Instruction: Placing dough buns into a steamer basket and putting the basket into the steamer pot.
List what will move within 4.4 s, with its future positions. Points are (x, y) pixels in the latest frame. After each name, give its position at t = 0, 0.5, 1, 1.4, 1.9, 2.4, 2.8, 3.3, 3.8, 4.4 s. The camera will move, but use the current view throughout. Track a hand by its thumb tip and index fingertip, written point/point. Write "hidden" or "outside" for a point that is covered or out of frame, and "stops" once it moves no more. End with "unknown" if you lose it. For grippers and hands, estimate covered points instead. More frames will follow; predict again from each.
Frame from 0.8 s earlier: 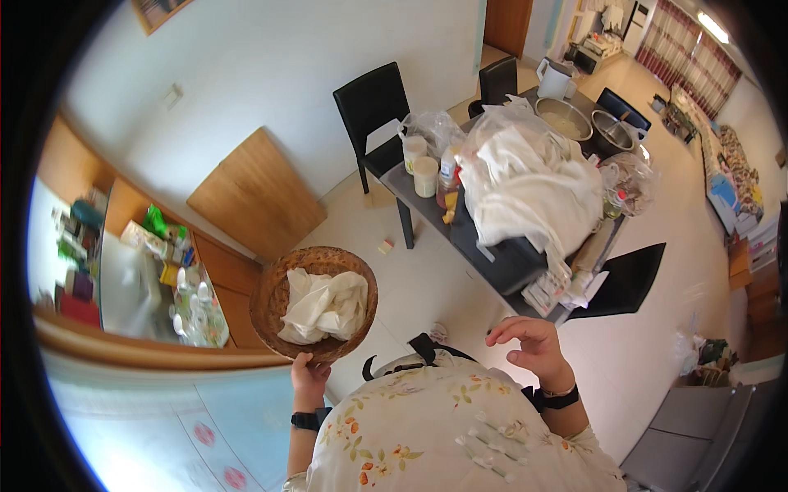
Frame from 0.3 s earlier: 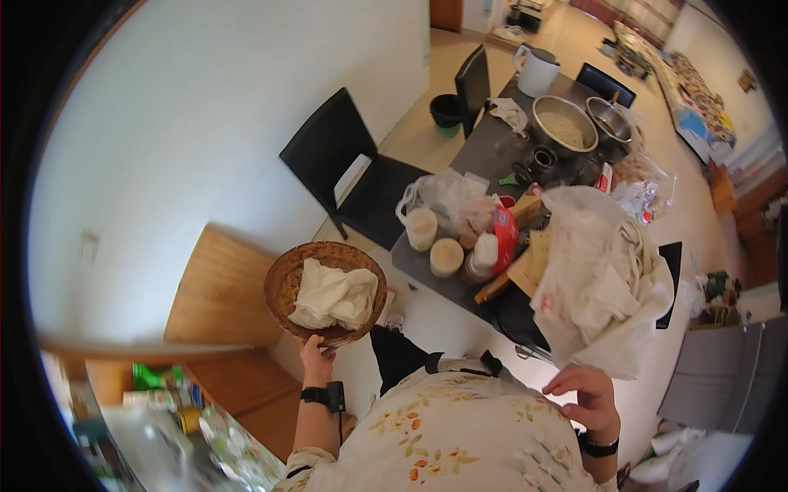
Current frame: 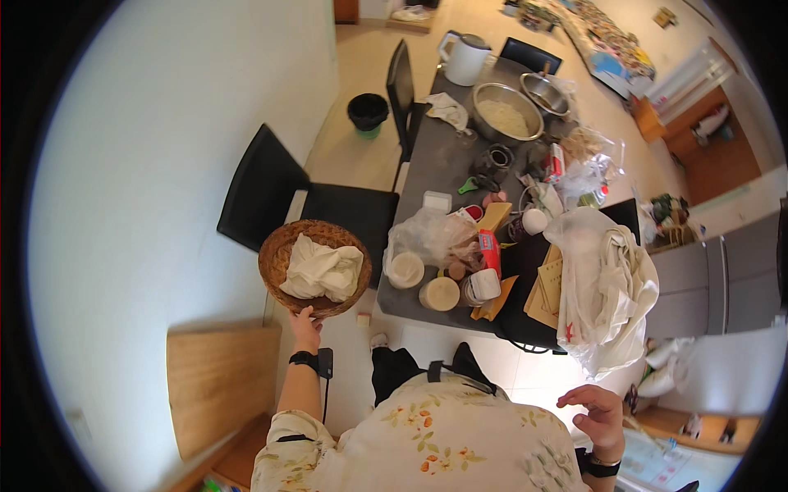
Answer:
woven basket with white cloth: (315, 268) (337, 250) hidden hidden hidden hidden hidden hidden hidden hidden
left hand: (313, 308)/(298, 302) (334, 332)/(332, 330) (500, 392)/(498, 388) (609, 457)/(610, 455) (651, 446)/(649, 447) (649, 478)/(646, 479) outside outside outside outside
right hand: (573, 420)/(569, 405) (548, 471)/(551, 454) outside outside outside unknown

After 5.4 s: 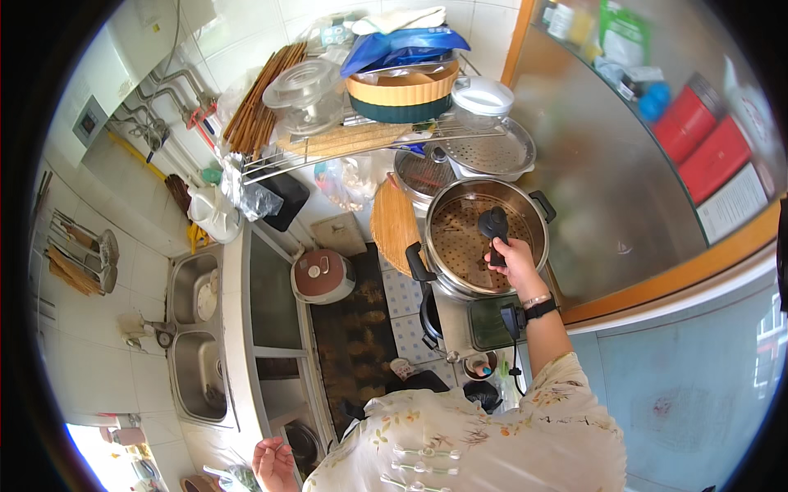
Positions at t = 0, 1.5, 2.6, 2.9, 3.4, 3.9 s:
left hand: (267, 451)/(269, 445) outside unknown

